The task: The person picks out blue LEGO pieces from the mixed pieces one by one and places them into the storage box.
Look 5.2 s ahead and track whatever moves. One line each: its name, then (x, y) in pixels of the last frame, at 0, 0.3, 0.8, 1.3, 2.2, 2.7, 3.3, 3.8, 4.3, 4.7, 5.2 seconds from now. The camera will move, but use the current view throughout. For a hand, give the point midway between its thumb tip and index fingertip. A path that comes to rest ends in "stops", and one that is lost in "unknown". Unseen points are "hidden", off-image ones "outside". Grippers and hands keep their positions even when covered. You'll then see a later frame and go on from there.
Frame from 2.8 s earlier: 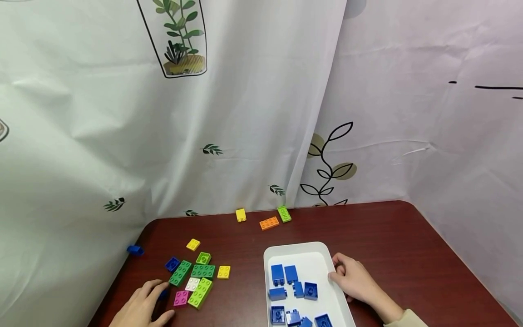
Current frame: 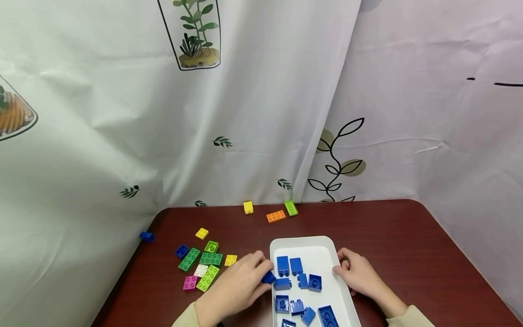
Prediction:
blue square LEGO brick: (268, 278) (287, 281) (302, 288) (303, 288) (304, 294) stops
left hand: (269, 284) (288, 287) (302, 293) (304, 292) (307, 285) (274, 271) (218, 254) (185, 254) (174, 256) stops

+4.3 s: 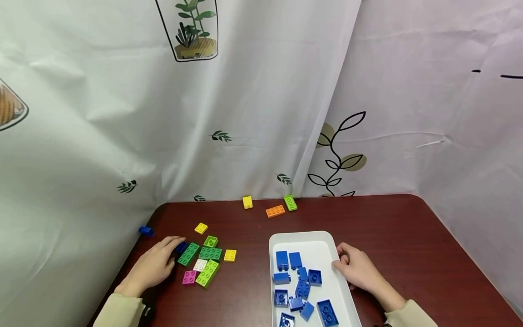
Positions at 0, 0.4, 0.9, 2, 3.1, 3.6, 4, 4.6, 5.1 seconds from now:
blue square LEGO brick: (181, 247) (178, 249) (177, 249) (218, 251) (300, 284) (316, 290) stops
left hand: (172, 251) (171, 252) (172, 254) (216, 255) (302, 287) (317, 293) (328, 295) (316, 287) (279, 260)

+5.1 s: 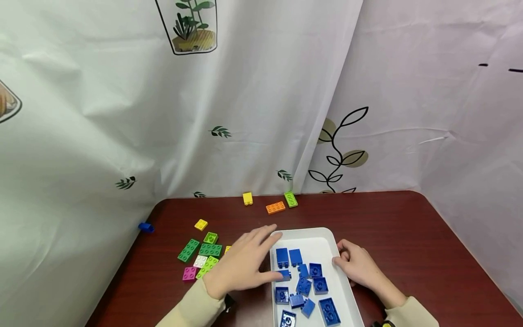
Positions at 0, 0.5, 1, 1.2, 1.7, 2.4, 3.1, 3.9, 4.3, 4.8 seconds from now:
small blue LEGO brick: (145, 227) (145, 227) (145, 227) (145, 227) hidden hidden hidden (175, 225) (212, 229) (257, 261)
left hand: (280, 258) (240, 237) (203, 224) (189, 220) (156, 222) (142, 231) (139, 236) (169, 228) (208, 232) (256, 264)

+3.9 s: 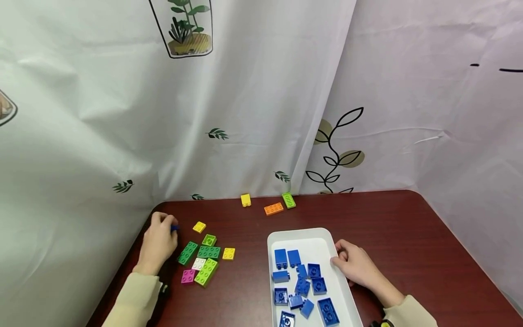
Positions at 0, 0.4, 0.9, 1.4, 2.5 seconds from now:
small blue LEGO brick: (173, 228) (210, 231) (255, 262) (286, 285) (295, 283)
left hand: (167, 230) (207, 234) (254, 265) (287, 292) unknown

